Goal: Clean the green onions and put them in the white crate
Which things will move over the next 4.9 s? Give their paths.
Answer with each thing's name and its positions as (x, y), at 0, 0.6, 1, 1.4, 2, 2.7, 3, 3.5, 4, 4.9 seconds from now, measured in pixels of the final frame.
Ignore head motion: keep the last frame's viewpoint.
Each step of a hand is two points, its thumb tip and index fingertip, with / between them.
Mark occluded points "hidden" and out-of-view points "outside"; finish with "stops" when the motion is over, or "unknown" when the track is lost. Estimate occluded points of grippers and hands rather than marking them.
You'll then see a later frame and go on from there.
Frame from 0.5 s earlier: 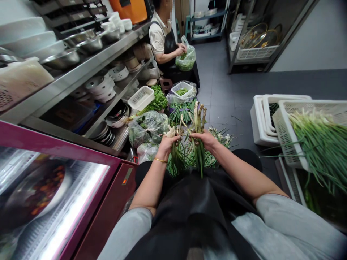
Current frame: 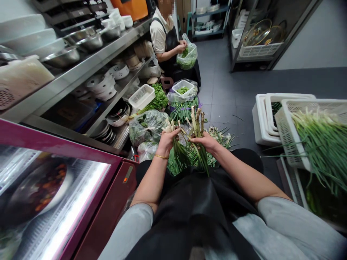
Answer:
bunch of peeled green onions: (176, 148) (175, 148) (175, 145) (175, 144) (176, 140) (176, 151) (174, 152) (171, 152) (177, 150) (175, 152)
bunch of unpeeled green onions: (200, 142) (201, 141) (196, 142) (196, 136) (195, 140) (203, 133) (213, 126) (217, 127) (205, 129) (213, 124)
left hand: (181, 129)/(178, 129) (180, 129)/(177, 128) (180, 128)/(178, 125) (185, 128)/(182, 126) (183, 119)/(179, 119) (187, 135)/(184, 134) (182, 140)/(179, 138) (174, 138)/(172, 136) (183, 136)/(181, 134) (185, 138)/(181, 137)
right hand: (190, 141)/(190, 138) (190, 141)/(191, 138) (185, 144)/(187, 142) (185, 133)/(185, 130) (185, 140)/(187, 138) (192, 129)/(194, 129) (208, 115)/(208, 116) (207, 115)/(209, 115) (196, 120)/(195, 119) (203, 114)/(204, 117)

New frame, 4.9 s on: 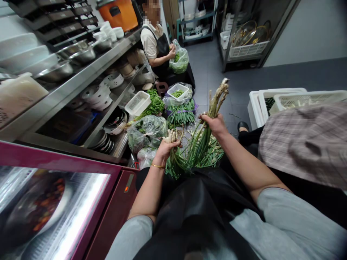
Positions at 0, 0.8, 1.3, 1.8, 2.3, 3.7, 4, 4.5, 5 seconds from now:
bunch of peeled green onions: (173, 157) (174, 155) (175, 155) (176, 155) (173, 154) (178, 158) (179, 151) (178, 154) (183, 154)
bunch of unpeeled green onions: (208, 125) (196, 137) (196, 136) (195, 139) (199, 135) (212, 128) (199, 133) (195, 137) (196, 139)
left hand: (182, 142)/(179, 141) (183, 137)/(179, 137) (184, 140)/(182, 136) (185, 139)/(181, 140) (180, 138)/(178, 134) (187, 141)/(184, 139) (187, 137)/(185, 133) (185, 135)/(182, 135) (187, 141)/(185, 137)
right hand: (198, 117)/(199, 119) (184, 133)/(186, 132) (184, 134)/(185, 133) (184, 136)/(189, 138) (184, 135)/(185, 131) (195, 119)/(199, 118) (184, 128)/(187, 127) (180, 133)/(185, 132) (184, 138)/(188, 139)

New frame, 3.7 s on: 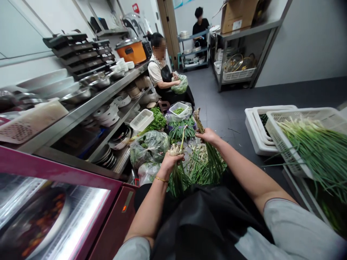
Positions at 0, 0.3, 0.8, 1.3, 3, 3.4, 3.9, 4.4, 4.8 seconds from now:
bunch of peeled green onions: (177, 172) (178, 165) (177, 167) (181, 168) (179, 161) (171, 167) (167, 166) (172, 161) (176, 165)
bunch of unpeeled green onions: (208, 142) (196, 147) (193, 151) (193, 153) (197, 148) (202, 144) (194, 146) (193, 153) (192, 158)
left hand: (185, 155)/(182, 153) (185, 151)/(183, 148) (183, 149)/(181, 149) (185, 154)/(183, 151) (185, 146)/(184, 145) (175, 153)/(175, 152) (164, 148)/(167, 149) (178, 143)/(175, 143) (188, 151)/(182, 154)
right hand: (192, 135)/(196, 133) (182, 142)/(185, 142) (179, 147)/(183, 146) (182, 152)/(186, 153) (188, 142)/(188, 143) (194, 135)/(196, 136) (184, 136)/(182, 137) (183, 150)/(180, 151) (181, 159)/(184, 158)

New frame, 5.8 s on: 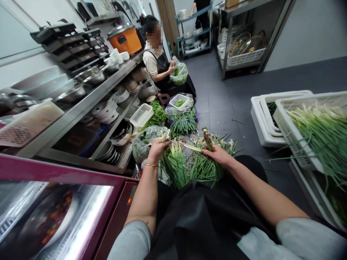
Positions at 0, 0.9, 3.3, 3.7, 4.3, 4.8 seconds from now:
bunch of peeled green onions: (165, 159) (173, 150) (165, 165) (168, 161) (162, 161) (171, 167)
bunch of unpeeled green onions: (213, 154) (226, 149) (192, 136) (186, 154) (184, 157) (186, 155)
left hand: (172, 142)/(168, 142) (174, 130)/(171, 132) (168, 147)/(167, 148) (169, 142)/(167, 141) (163, 140)/(161, 138) (175, 151)/(174, 148)
right hand: (200, 151)/(202, 155) (212, 141)/(212, 146) (171, 128)/(173, 130) (172, 150)/(175, 154) (171, 157)/(173, 154) (172, 149)/(176, 150)

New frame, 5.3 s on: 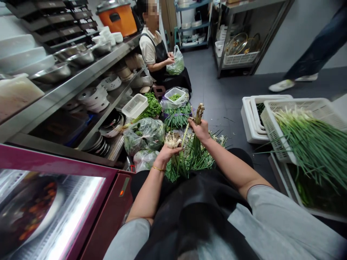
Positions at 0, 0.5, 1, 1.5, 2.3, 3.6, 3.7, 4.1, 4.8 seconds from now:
bunch of peeled green onions: (175, 159) (176, 154) (170, 149) (170, 152) (170, 158) (178, 153) (178, 152) (177, 153) (174, 154)
bunch of unpeeled green onions: (197, 133) (192, 138) (189, 139) (195, 136) (205, 129) (195, 145) (199, 142) (196, 142) (196, 138)
left hand: (183, 148)/(180, 145) (183, 139)/(181, 136) (173, 132)/(171, 129) (176, 135)/(173, 133) (179, 146)/(177, 144) (183, 144)/(182, 140) (184, 146)/(183, 141) (183, 148)/(183, 144) (182, 143)/(180, 142)
right hand: (187, 119)/(189, 122) (181, 127)/(183, 129) (176, 138)/(177, 140) unknown

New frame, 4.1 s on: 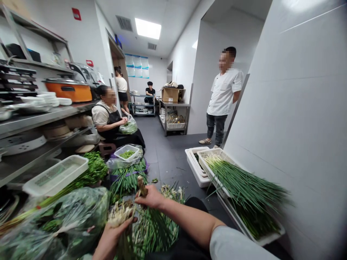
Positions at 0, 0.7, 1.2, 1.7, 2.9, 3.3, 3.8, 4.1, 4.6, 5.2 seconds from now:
bunch of peeled green onions: (125, 233) (121, 236) (118, 241) (119, 236) (113, 245) (112, 244) (120, 233) (117, 234) (122, 238) (118, 237)
bunch of unpeeled green onions: (149, 204) (149, 198) (162, 183) (142, 205) (150, 193) (146, 191) (143, 195) (146, 191) (143, 198) (141, 194)
left hand: (134, 219)/(133, 213) (133, 210)/(130, 210) (132, 215)/(127, 216) (131, 213)/(129, 207) (125, 216)/(123, 212) (121, 216)/(115, 220) (130, 207)/(127, 202) (126, 207)/(123, 204) (130, 210)/(127, 207) (126, 210)/(125, 207)
right hand: (132, 204)/(136, 201) (133, 196)/(136, 197) (150, 175)/(152, 174) (128, 208)/(133, 210) (134, 190)/(139, 193) (135, 183)/(138, 192) (130, 194)/(133, 197) (131, 188)/(131, 187) (131, 198)/(135, 196) (124, 198)/(130, 197)

